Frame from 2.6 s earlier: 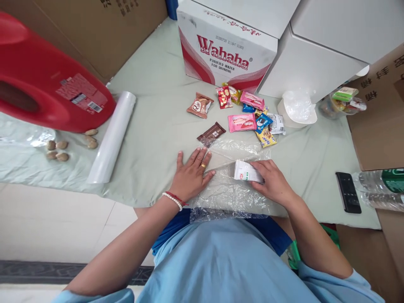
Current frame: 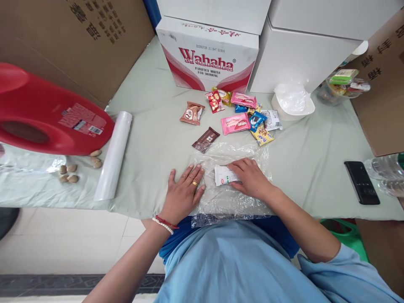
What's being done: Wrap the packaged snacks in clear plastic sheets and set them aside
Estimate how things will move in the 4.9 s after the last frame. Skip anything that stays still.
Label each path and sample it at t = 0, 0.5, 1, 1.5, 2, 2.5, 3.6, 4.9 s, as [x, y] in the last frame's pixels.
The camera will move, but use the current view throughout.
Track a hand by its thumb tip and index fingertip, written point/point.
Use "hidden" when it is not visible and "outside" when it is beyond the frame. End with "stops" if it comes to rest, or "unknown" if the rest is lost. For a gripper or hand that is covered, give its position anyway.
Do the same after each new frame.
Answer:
clear plastic sheet: [231, 185] [231, 185] [231, 185] [231, 185] [231, 185] [231, 185] [229, 163] [231, 173]
left hand: [204, 186]/[206, 169] [199, 194]/[205, 178] [204, 198]/[212, 189] [203, 198]/[209, 186] [202, 199]/[206, 183] [185, 216]/[203, 204] [198, 179]/[208, 167] [197, 159]/[196, 157]
right hand: [231, 183]/[227, 167] [247, 181]/[243, 165] [241, 184]/[236, 166] [234, 182]/[230, 167] [237, 182]/[230, 167] [270, 213]/[265, 191] [256, 149]/[252, 144] [240, 186]/[224, 179]

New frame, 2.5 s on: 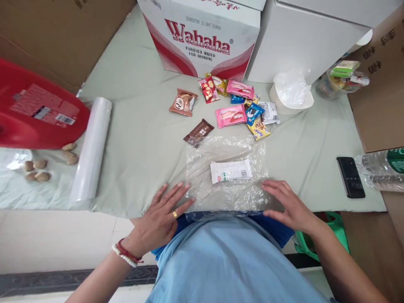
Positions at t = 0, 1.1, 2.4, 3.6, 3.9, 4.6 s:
white snack packet: [230, 172] [230, 172] [228, 169] [234, 171] [223, 167] [239, 170]
clear plastic sheet: [227, 177] [224, 159] [226, 169] [243, 172] [224, 167] [239, 170]
left hand: [177, 215]/[196, 202] [190, 178]/[201, 167] [188, 155]/[188, 152] [232, 182]/[236, 166] [229, 183]/[235, 172] [242, 183]/[244, 183]
right hand: [265, 210]/[260, 188] [253, 145]/[248, 139] [235, 183]/[219, 176] [264, 169]/[261, 170] [233, 165]/[233, 168] [252, 172]/[243, 170]

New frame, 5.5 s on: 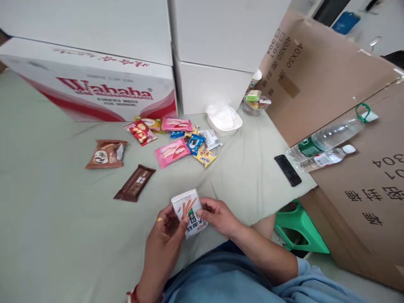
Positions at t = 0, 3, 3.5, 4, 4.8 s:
white snack packet: [189, 212] [263, 103] stops
clear plastic sheet: [189, 212] [263, 103] stops
clear plastic sheet: hidden [235, 128] [190, 209] [182, 212] [181, 223]
right hand: [194, 214]/[190, 213] [238, 129]/[240, 131] [186, 208]/[191, 206] [205, 194]/[208, 195] [199, 223]/[198, 200]

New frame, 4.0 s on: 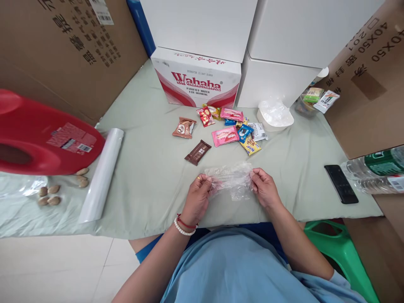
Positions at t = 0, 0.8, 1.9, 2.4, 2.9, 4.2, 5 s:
clear plastic sheet: [230, 180] [227, 188] [235, 197] [237, 189] [229, 186] [232, 191] [228, 194]
pink snack packet: [225, 136] [225, 136] [225, 136] [225, 136] [225, 136] [225, 136] [226, 161]
left hand: [214, 177]/[208, 182] [207, 175]/[206, 182] [225, 202]/[225, 184] [228, 206]/[224, 181] [214, 201]/[207, 183] [212, 183]/[211, 168] [212, 183]/[208, 167]
right hand: [250, 172]/[250, 175] [241, 193]/[243, 176] [231, 179]/[223, 159] [242, 146]/[239, 147] [225, 164]/[219, 161] [265, 173]/[264, 163] [236, 153]/[230, 152]

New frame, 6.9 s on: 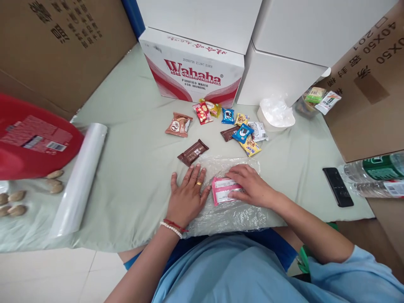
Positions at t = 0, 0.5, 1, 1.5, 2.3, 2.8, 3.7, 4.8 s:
left hand: [209, 187]/[206, 169] [208, 186]/[206, 169] [208, 186]/[206, 169] [208, 186]/[205, 170] [200, 187]/[197, 170] [196, 185]/[192, 185] [199, 183]/[190, 178] [203, 239]/[206, 221]
right hand: [227, 196]/[223, 177] [233, 198]/[226, 177] [225, 202]/[222, 178] [229, 200]/[221, 179] [227, 199]/[224, 178] [229, 198]/[225, 178] [228, 198]/[224, 179] [243, 210]/[238, 185]

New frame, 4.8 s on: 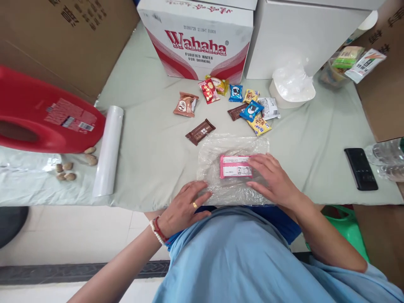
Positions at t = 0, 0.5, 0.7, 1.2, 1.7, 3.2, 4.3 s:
clear plastic sheet: [232, 171] [235, 170] [236, 163] [234, 158] [235, 156] [247, 165] [231, 165]
pink snack packet: [236, 170] [237, 172] [237, 172] [237, 172] [240, 170] [239, 162] [232, 167]
left hand: [210, 208]/[212, 193] [201, 199]/[205, 201] [201, 185]/[202, 186] [185, 148]/[185, 142] [234, 169]/[236, 162] [243, 168]/[245, 165] [223, 166]/[226, 163]
right hand: [247, 185]/[243, 162] [268, 198]/[259, 197] [273, 183]/[266, 181] [272, 155]/[269, 150] [239, 142]/[238, 138] [239, 193]/[234, 184] [240, 162]/[239, 164]

